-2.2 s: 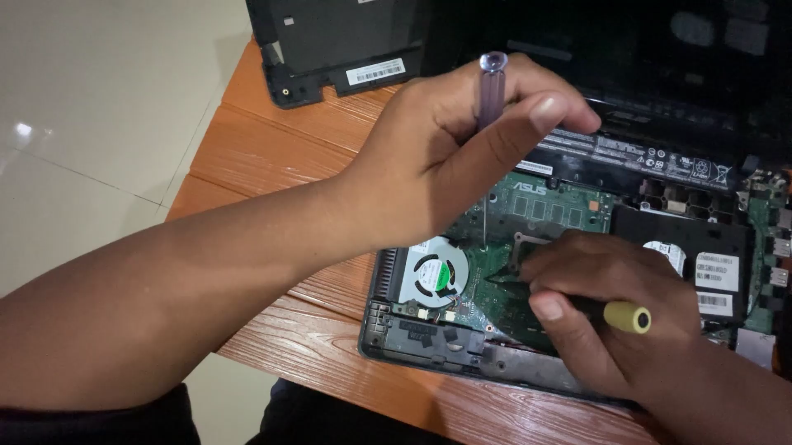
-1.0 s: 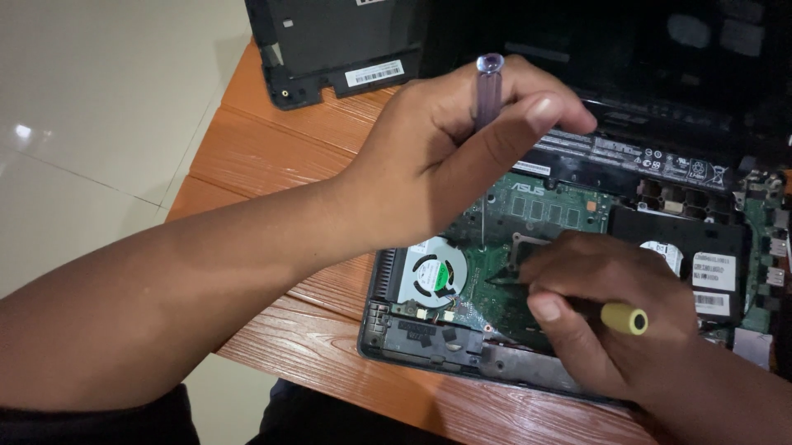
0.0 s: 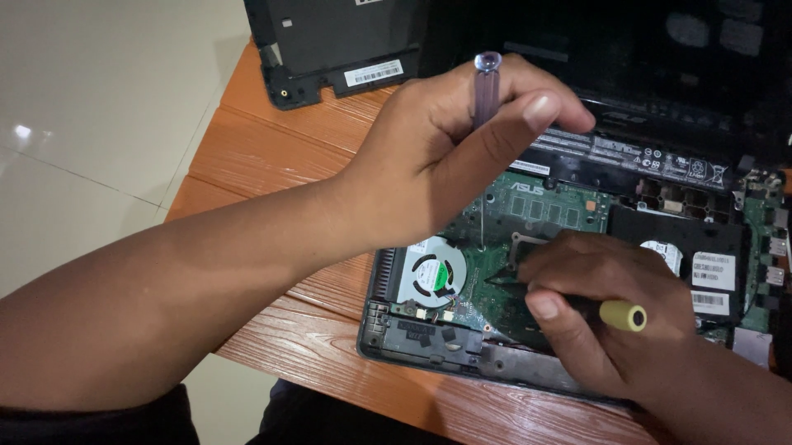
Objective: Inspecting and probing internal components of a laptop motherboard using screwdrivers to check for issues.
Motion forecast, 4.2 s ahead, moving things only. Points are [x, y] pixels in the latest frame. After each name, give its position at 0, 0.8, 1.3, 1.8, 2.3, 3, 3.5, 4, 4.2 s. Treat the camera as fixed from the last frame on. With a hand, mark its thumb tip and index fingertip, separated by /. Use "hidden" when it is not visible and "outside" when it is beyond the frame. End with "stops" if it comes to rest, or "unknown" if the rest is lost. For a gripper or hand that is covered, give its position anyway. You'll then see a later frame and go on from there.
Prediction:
clear purple-handled screwdriver: [485, 120] [480, 114] [478, 113] [479, 113] [477, 109] stops
black screwdriver with yellow cap: [572, 302] [587, 295] [583, 294] [583, 293] [582, 292] [582, 292] [583, 295] [578, 300] [581, 302]
left hand: [542, 103]/[586, 124] [538, 92]/[581, 116] [533, 87]/[581, 116] [533, 89]/[582, 118] [531, 84]/[581, 121] [527, 83]/[579, 117] stops
right hand: [540, 293]/[530, 286] [552, 286]/[547, 281] [550, 285]/[545, 280] [549, 286]/[542, 280] [549, 282]/[540, 281] [550, 282]/[543, 281] [549, 286]/[539, 282] stops

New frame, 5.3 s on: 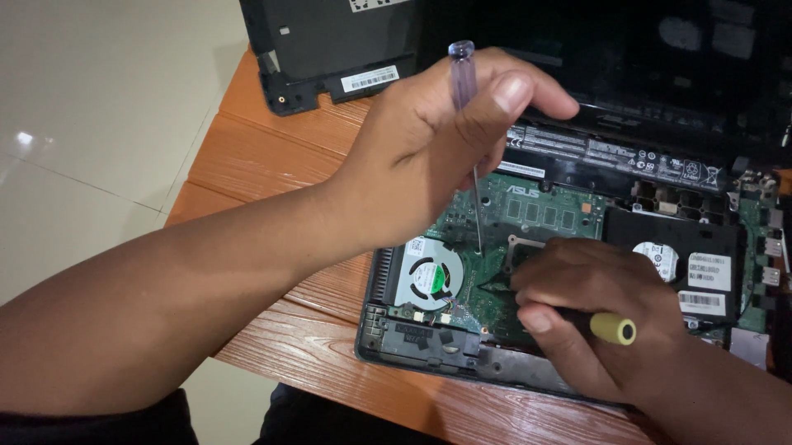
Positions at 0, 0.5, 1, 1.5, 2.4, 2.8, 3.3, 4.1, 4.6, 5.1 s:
black screwdriver with yellow cap: [563, 313] [561, 313] [562, 311] [584, 290] [578, 294] [581, 311] [571, 311] stops
right hand: [532, 305]/[522, 303] [532, 305]/[521, 307] [530, 302]/[520, 302] [555, 286]/[546, 278] [548, 286]/[538, 284] [548, 304]/[532, 291] [541, 299]/[531, 299] [540, 301]/[531, 306] [541, 299]/[530, 297] [540, 299]/[532, 304]

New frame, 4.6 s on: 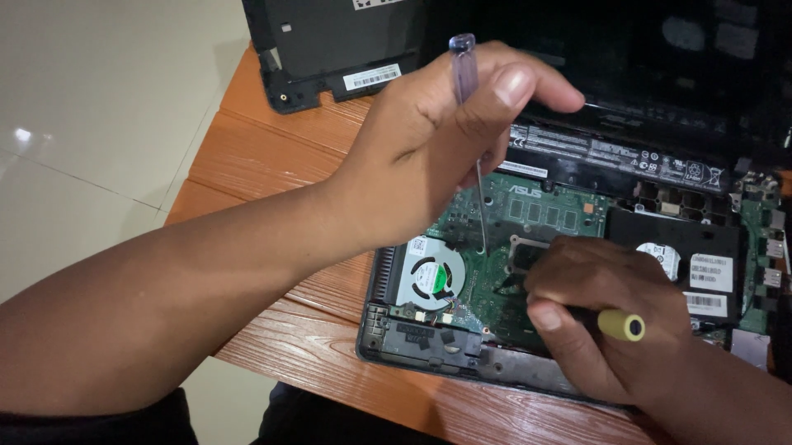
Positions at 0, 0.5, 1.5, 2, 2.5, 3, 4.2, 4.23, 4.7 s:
black screwdriver with yellow cap: [574, 313] [574, 313] [576, 313] [578, 318] [571, 324] [567, 323] [568, 319] [568, 319] [595, 303]
right hand: [544, 300]/[533, 297] [543, 299]/[535, 305] [544, 302]/[535, 303] [543, 302]/[541, 322] [537, 316]/[531, 318] [535, 312]/[531, 323] [538, 311]/[529, 315] [538, 311]/[530, 315] [553, 300]/[547, 299]

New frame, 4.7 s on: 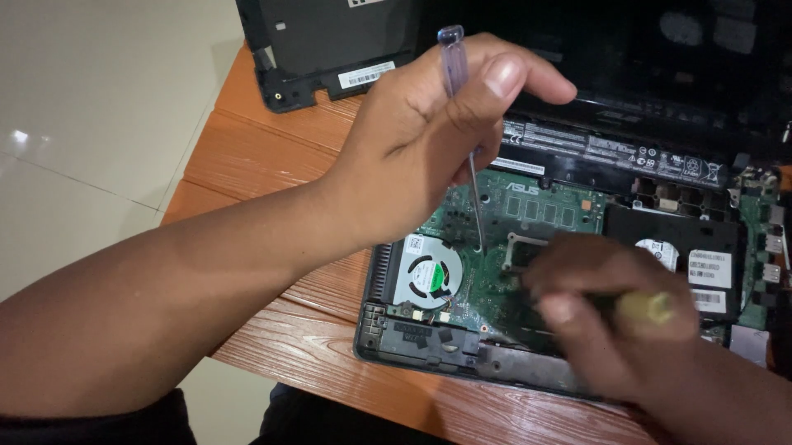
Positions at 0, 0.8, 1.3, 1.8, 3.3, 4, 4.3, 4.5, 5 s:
clear purple-handled screwdriver: [459, 100] [512, 127] [531, 168] [543, 200] [549, 211] stops
black screwdriver with yellow cap: [592, 300] [670, 277] [713, 263] [699, 246] [689, 245] [713, 237] [724, 232] [714, 233] [702, 242]
left hand: [508, 73]/[562, 102] [567, 127]/[545, 155] [573, 178]/[556, 193] [581, 217]/[568, 219] [580, 229]/[573, 222] [587, 240]/[573, 224] [581, 231]/[572, 217] [579, 236]/[576, 216] [583, 236]/[579, 217]
right hand: [549, 298]/[544, 297] [791, 228]/[780, 211] [657, 258]/[660, 262] [652, 249]/[654, 245] [662, 237]/[619, 279] [688, 225]/[635, 242] [701, 219]/[654, 223] [689, 226]/[641, 223] [666, 240]/[629, 222]

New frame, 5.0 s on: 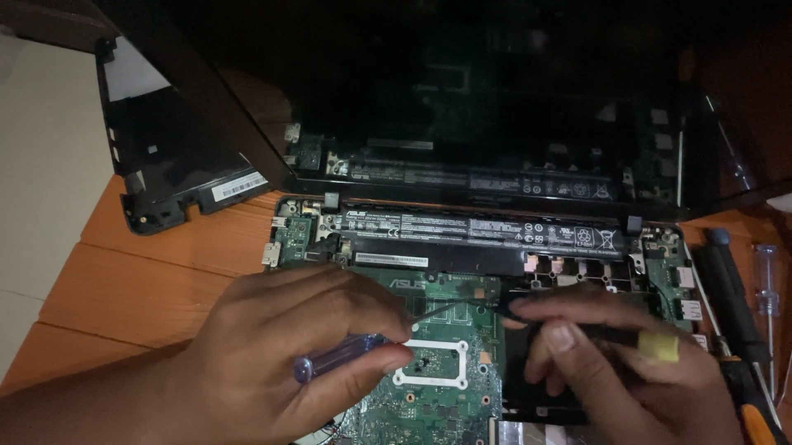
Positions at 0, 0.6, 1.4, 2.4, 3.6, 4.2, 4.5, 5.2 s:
clear purple-handled screwdriver: [369, 341] [368, 343] [383, 397] [385, 407] [385, 407] [385, 411] [386, 406] outside
black screwdriver with yellow cap: [588, 329] [587, 333] [623, 317] [638, 313] [634, 315] [632, 317] [628, 321] [528, 403]
left hand: [411, 360]/[405, 338] [410, 358]/[402, 340] [428, 422]/[415, 396] [423, 423]/[421, 404] [421, 425]/[421, 408] [429, 431]/[419, 409] outside/[425, 403] outside
right hand: [551, 330]/[517, 308] [552, 328]/[521, 320] [590, 307]/[548, 325] [606, 295]/[573, 315] [600, 299]/[566, 329] [603, 303]/[567, 328] [599, 306]/[556, 304] outside/[469, 400]

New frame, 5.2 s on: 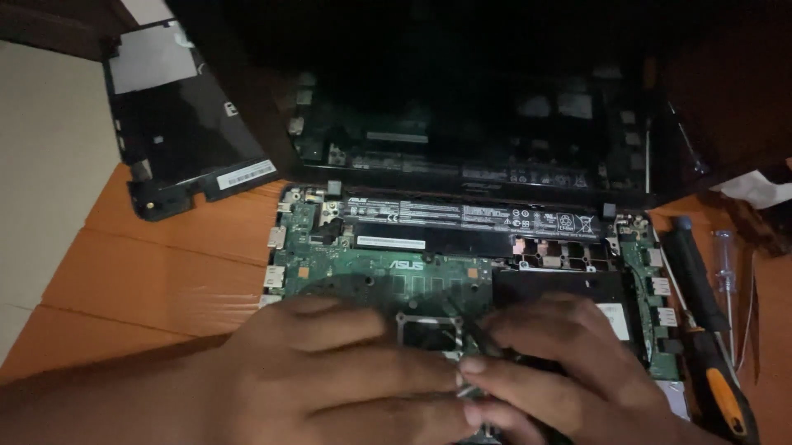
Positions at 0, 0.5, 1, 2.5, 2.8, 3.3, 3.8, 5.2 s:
clear purple-handled screwdriver: [463, 393] outside outside [596, 310] [584, 308] [593, 292] [591, 300] [565, 289]
black screwdriver with yellow cap: [520, 358] outside outside [342, 209] [332, 226] [301, 400] hidden [364, 232]
left hand: [452, 429]/[477, 416] outside/[485, 433] [433, 443]/[459, 428] [378, 253]/[376, 237] [376, 256]/[383, 248] [436, 428]/[423, 420] outside [386, 226]/[399, 263]
right hand: [472, 404]/[468, 357] outside/[468, 391] outside [535, 304]/[531, 300] [539, 300]/[523, 297] [568, 284]/[533, 287] [565, 289]/[532, 284] [577, 292]/[542, 292]

